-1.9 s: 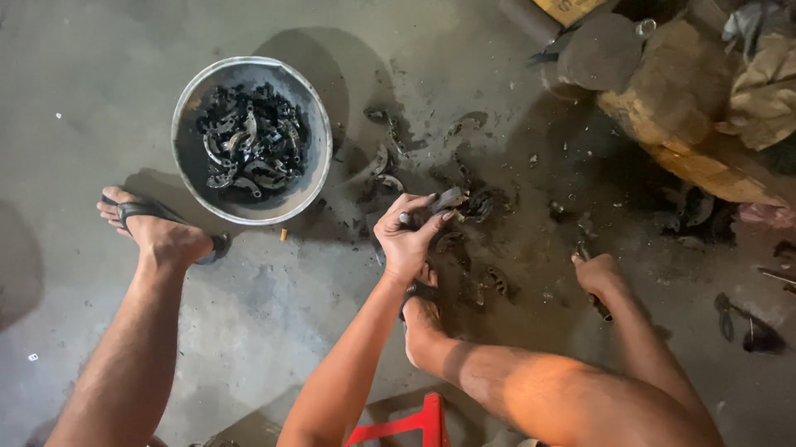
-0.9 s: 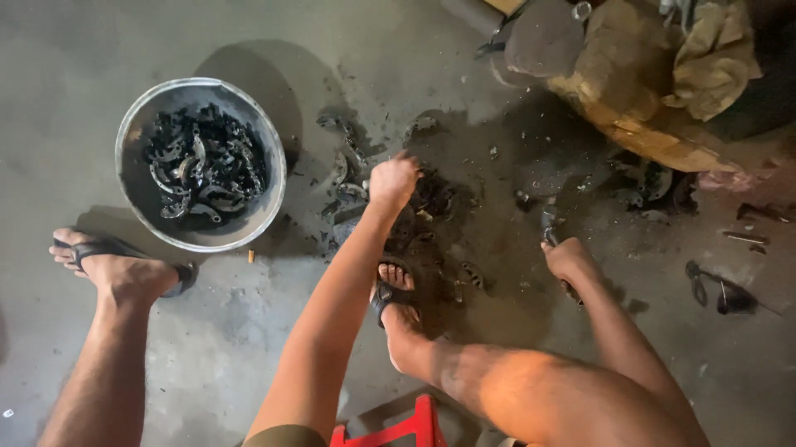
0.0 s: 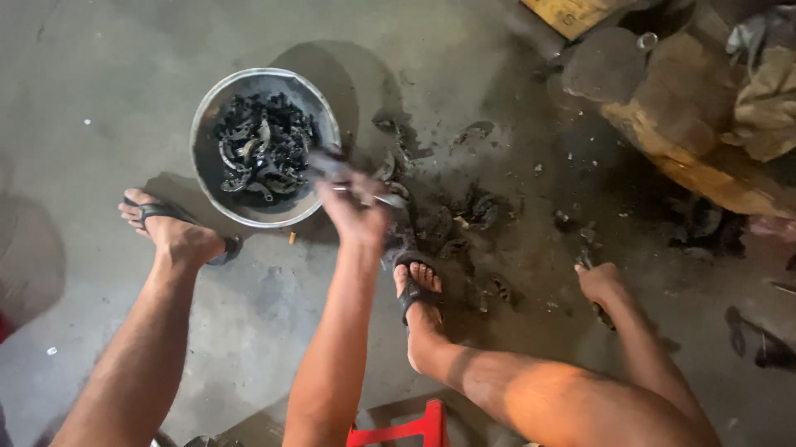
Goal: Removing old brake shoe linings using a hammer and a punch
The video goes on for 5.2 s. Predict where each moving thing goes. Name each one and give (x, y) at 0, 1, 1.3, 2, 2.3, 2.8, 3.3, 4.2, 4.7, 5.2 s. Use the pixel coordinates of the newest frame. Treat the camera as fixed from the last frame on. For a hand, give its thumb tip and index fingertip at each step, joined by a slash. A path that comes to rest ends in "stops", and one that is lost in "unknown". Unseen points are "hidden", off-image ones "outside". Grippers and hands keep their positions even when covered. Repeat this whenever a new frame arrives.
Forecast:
steel punch: (367, 195) (417, 190) (315, 210) (361, 232) (381, 241) (416, 257) (384, 285) (412, 315) (380, 254) hidden
curved metal brake shoe: (333, 168) (288, 146) stops
shiny curved brake shoe: hidden (445, 190) (350, 175) (267, 179) stops
curved metal brake shoe: hidden hidden hidden (437, 203) (436, 210) (457, 235) (452, 252) (435, 241) (415, 240) (348, 211)
left hand: (327, 168)/(342, 177) (453, 193)/(435, 182) (349, 189)/(333, 190) (440, 212)/(434, 200) (443, 221)/(433, 200) (453, 257)/(439, 240) (427, 285)/(411, 269) (389, 252)/(412, 249) (413, 247)/(403, 259) (332, 212)/(335, 230)
right hand: (582, 266)/(592, 281) (576, 272)/(587, 290) (580, 268)/(593, 284) (576, 271)/(588, 290) (573, 272)/(584, 288) (574, 270)/(588, 285) (564, 277)/(584, 292) (573, 271)/(590, 284) stops

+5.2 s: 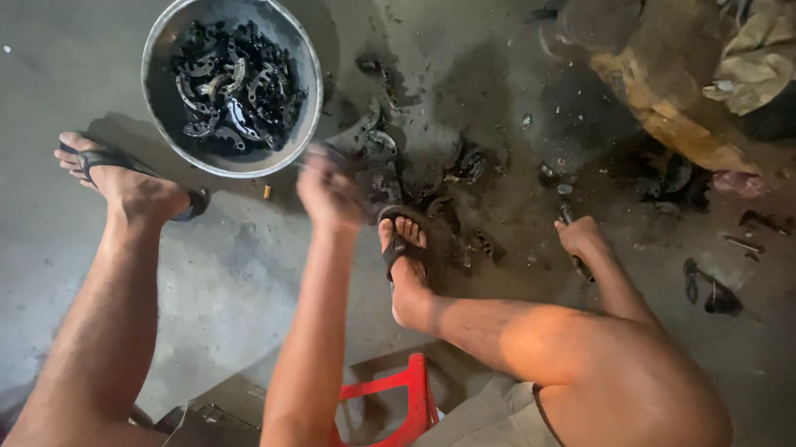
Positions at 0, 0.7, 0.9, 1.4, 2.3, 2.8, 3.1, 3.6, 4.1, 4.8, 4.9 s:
steel punch: hidden hidden hidden (366, 155) (391, 169) (405, 177) (364, 174) (356, 194) (339, 200) (358, 213) (361, 207)
curved metal brake shoe: (333, 161) (193, 37) (193, 37) (193, 37) (193, 37) (193, 37) (193, 37) (193, 37) (193, 37) hidden hidden
curved metal brake shoe: (369, 124) (374, 119) (373, 115) (393, 143) (183, 70) (183, 70) (183, 70) (183, 70) (183, 70) hidden hidden
brake shoe with dark lining: hidden hidden hidden (391, 91) (389, 96) (414, 132) (343, 116) (337, 125) (368, 189) (381, 205) (382, 202)
left hand: (325, 153)/(328, 174) (381, 133)/(365, 116) (379, 124)/(364, 120) (393, 154)/(396, 152) (404, 107)/(396, 110) (406, 151)/(415, 147) (345, 135)/(357, 149) (328, 151)/(335, 170) (346, 180)/(354, 190) (363, 214)/(356, 211) (363, 211)/(357, 207)
right hand: (560, 223)/(572, 236) (561, 222)/(575, 239) (559, 223)/(571, 241) (558, 226)/(570, 240) (554, 223)/(569, 240) (555, 225)/(570, 237) (557, 222)/(574, 232) (555, 225)/(570, 238) (558, 226)/(573, 241) (541, 230)/(555, 246) (539, 224)/(554, 239)

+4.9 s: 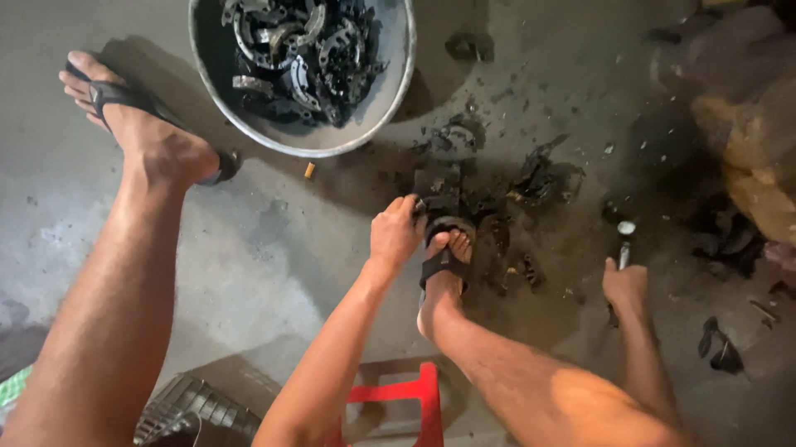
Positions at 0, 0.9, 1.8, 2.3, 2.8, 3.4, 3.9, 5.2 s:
hammer: (624, 255) (477, 183) (470, 211) (482, 215) (466, 226) (458, 209) (456, 226) (476, 214)
steel punch: (419, 209) (334, 212) (411, 229) (410, 231) (410, 229) (406, 231) (407, 232) (410, 227)
left hand: (420, 214)/(415, 208) (354, 210)/(347, 210) (425, 224)/(422, 223) stops
right hand: (597, 263)/(605, 280) (477, 205)/(488, 207) (470, 236)/(481, 230) (478, 239)/(491, 229) (468, 243)/(479, 243) (462, 236)/(476, 233) (460, 248)/(475, 248) (470, 230)/(484, 254)

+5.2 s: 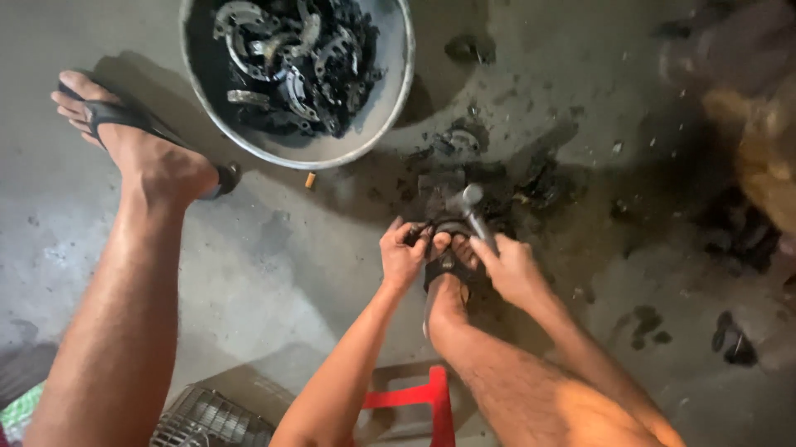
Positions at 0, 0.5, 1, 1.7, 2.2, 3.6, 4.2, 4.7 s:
hammer: (478, 221) (511, 229) (499, 217) (483, 214) (524, 239) (527, 235) (525, 236) (520, 233)
steel punch: (412, 236) (412, 236) (411, 235) (412, 237) (424, 234) (441, 209) (431, 207) (430, 226)
brake shoe with dark lining: (448, 223) (448, 223) (448, 223) (448, 223) (449, 227) (449, 209) (448, 205) (454, 226)
left hand: (430, 230)/(425, 230) (429, 231)/(426, 232) (427, 232)/(423, 233) (424, 236)/(423, 230) (428, 241)/(432, 220) (451, 210)/(444, 195) (439, 209)/(436, 200) (430, 231)/(434, 216)
right hand: (473, 238)/(488, 261) (505, 243)/(504, 268) (496, 235)/(499, 260) (479, 235)/(491, 252) (515, 257)/(512, 281) (516, 251)/(514, 276) (515, 254)/(514, 280) (509, 251)/(511, 283)

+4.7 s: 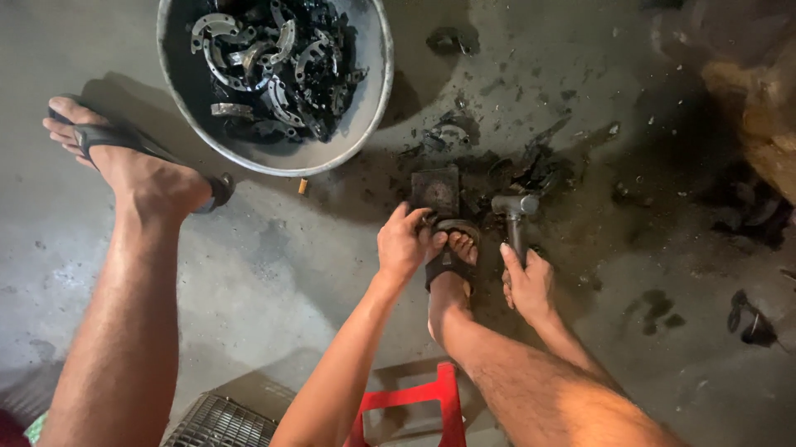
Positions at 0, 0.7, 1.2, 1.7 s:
hammer: (515, 226) (457, 225) (472, 206) (458, 223)
steel punch: (425, 223) (406, 235) stops
right hand: (505, 244)/(509, 277) (460, 250)/(476, 252) (478, 229)/(479, 242) (455, 242)/(474, 255)

